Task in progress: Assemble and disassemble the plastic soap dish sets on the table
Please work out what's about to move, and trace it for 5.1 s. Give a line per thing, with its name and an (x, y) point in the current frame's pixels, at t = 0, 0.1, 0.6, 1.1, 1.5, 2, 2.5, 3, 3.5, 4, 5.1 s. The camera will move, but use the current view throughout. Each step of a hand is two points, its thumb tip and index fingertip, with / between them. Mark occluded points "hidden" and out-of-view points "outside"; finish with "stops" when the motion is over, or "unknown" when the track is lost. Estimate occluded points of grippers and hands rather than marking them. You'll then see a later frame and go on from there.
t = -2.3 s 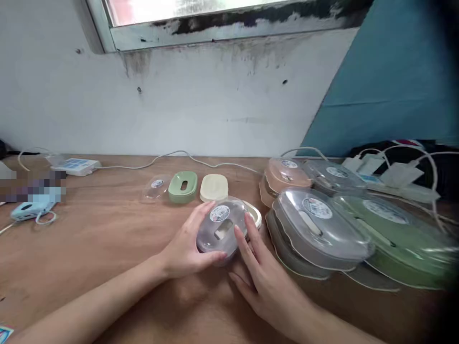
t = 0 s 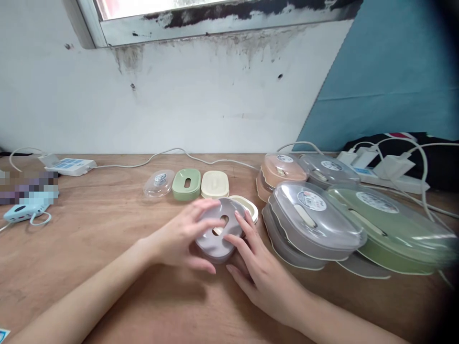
gray slotted soap dish body: (219, 231) (222, 231) (191, 177) (188, 177) stops
cream soap dish tray: (245, 208) (245, 208) (218, 225) (218, 224) (225, 225) (222, 184) (218, 179) stops
left hand: (210, 258)/(220, 215) (217, 275)/(232, 236) (195, 201)/(197, 187) (194, 192)/(195, 184) (226, 251)/(229, 217) (228, 205)/(222, 201) (224, 192)/(217, 190) (220, 193)/(217, 191) (235, 211)/(222, 221) (219, 249)/(235, 231) (216, 254)/(226, 244)
right hand: (237, 259)/(223, 237) (238, 259)/(225, 231) (236, 256)/(223, 230) (235, 256)/(224, 232) (236, 256)/(230, 229) (242, 269)/(229, 234) (243, 270)/(223, 236) (239, 270)/(221, 237) (230, 274)/(217, 264) (230, 273)/(215, 259) (248, 267)/(236, 261)

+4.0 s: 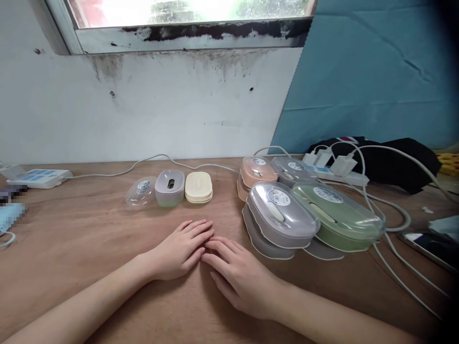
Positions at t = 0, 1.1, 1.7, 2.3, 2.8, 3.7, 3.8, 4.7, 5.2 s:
clear soap dish lid with sticker: (283, 209) (283, 209) (268, 204) (213, 245) (137, 169) (133, 188) stops
gray slotted soap dish body: (283, 221) (283, 221) (268, 215) (214, 255) (208, 244) (210, 242) (211, 244) (167, 177) (164, 179)
cream soap dish tray: hidden hidden hidden hidden (207, 241) (211, 270) (211, 270) (211, 235) (194, 182)
left hand: (203, 250)/(217, 231) (200, 255)/(210, 244) (183, 262)/(203, 252) (195, 274)/(218, 211) (149, 172)/(126, 159) (193, 266)/(217, 211) (193, 269)/(218, 214) (183, 179)/(163, 168) (173, 167)/(159, 164)
right hand: (213, 271)/(199, 260) (228, 263)/(217, 258) (262, 219)/(266, 194) (220, 268)/(223, 215) (217, 267)/(217, 218) (220, 263)/(212, 249) (220, 263)/(211, 241) (222, 259)/(218, 224) (190, 187)/(203, 178)

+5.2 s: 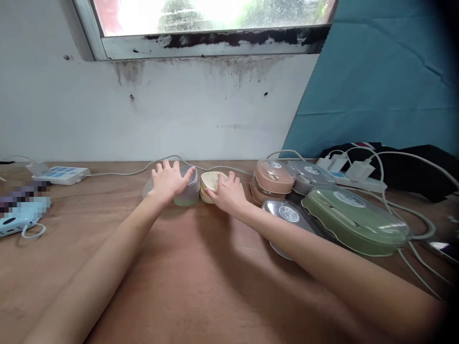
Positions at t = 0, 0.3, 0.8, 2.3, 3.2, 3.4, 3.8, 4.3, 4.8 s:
clear soap dish lid with sticker: (288, 219) (288, 219) (291, 223) (156, 180) (154, 184) stops
gray slotted soap dish body: (288, 234) (288, 234) (292, 234) (243, 239) (252, 237) (253, 240) (221, 176) (186, 174) (188, 174)
cream soap dish tray: hidden hidden hidden (236, 236) (235, 260) (235, 260) (243, 243) (243, 238) (239, 187)
left hand: (193, 168)/(177, 165) (193, 167)/(178, 165) (222, 184)/(214, 170) (170, 182)/(144, 175) (236, 246)/(241, 195) (238, 265)/(246, 211) (211, 192)/(208, 156) (197, 179)/(178, 169) (200, 180)/(180, 162)
right hand: (208, 188)/(219, 179) (203, 191)/(218, 184) (258, 232)/(266, 210) (255, 265)/(240, 245) (262, 266)/(244, 242) (262, 267)/(245, 235) (256, 265)/(253, 213) (251, 263)/(244, 220) (234, 199)/(244, 180)

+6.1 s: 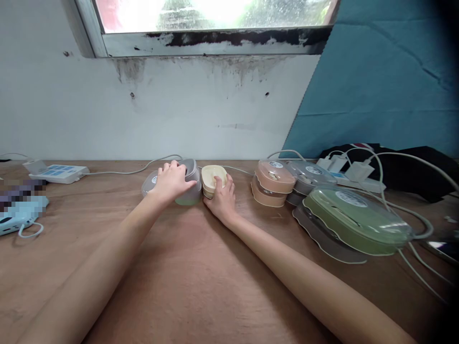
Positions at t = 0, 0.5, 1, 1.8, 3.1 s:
cream soap dish tray: (208, 199) (218, 198) (239, 203) stops
cream soap dish tray: (214, 177) (223, 176) (236, 179) stops
clear soap dish lid with sticker: (275, 172) (275, 172) (274, 172) (249, 241) (158, 179)
pink slotted soap dish body: (275, 181) (275, 181) (274, 179) (249, 251) (241, 240)
left hand: (195, 181)/(185, 174) (195, 179)/(186, 170) (227, 202)/(223, 185) (237, 274)/(254, 208) (166, 190)/(156, 171)
right hand: (206, 197)/(215, 178) (217, 196)/(225, 176) (258, 172)/(277, 158) (259, 267)/(245, 227) (257, 264)/(251, 215)

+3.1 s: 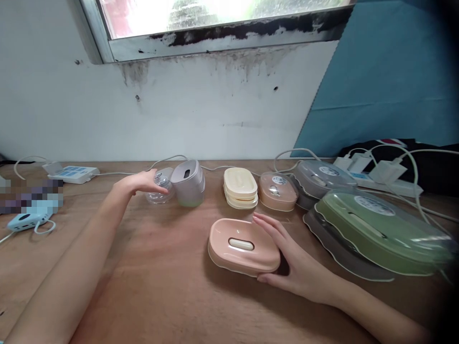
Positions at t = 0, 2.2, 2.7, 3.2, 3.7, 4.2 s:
pink slotted soap dish body: (243, 246) (242, 247) (242, 247) (251, 249) (232, 214) (208, 219)
cream soap dish tray: (242, 245) (241, 244) (241, 244) (244, 244) (244, 251) (273, 184)
left hand: (167, 191)/(159, 172) (197, 179)/(199, 174) (197, 175)/(197, 172) (238, 278)/(257, 222) (237, 231)/(235, 205) (224, 236)/(204, 215)

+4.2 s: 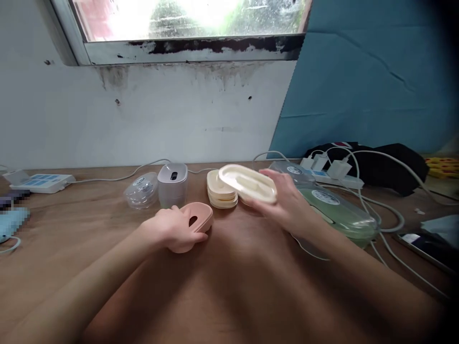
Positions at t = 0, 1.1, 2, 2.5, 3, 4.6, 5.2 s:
pink slotted soap dish body: (192, 220) (196, 215) (199, 193) stops
cream soap dish tray: (247, 183) (222, 177) (226, 177) stops
clear soap dish lid with sticker: (255, 185) (255, 185) (255, 185) (255, 224) (230, 241) (140, 182) (140, 182)
pink slotted soap dish body: (255, 193) (255, 193) (256, 194) (254, 234) (232, 250) (223, 246) (226, 241)
cream soap dish tray: hidden hidden hidden hidden hidden (221, 243) (224, 266)
left hand: (206, 235)/(189, 216) (212, 240)/(190, 224) (198, 208)/(202, 202) (204, 211)/(209, 203) (221, 267)/(235, 220) (159, 184)/(134, 153) (219, 259)/(227, 218)
right hand: (246, 199)/(255, 175) (214, 197)/(228, 182) (239, 183)/(245, 175) (249, 247)/(248, 228) (242, 268)/(242, 207) (241, 274)/(231, 218) (245, 273)/(249, 206)

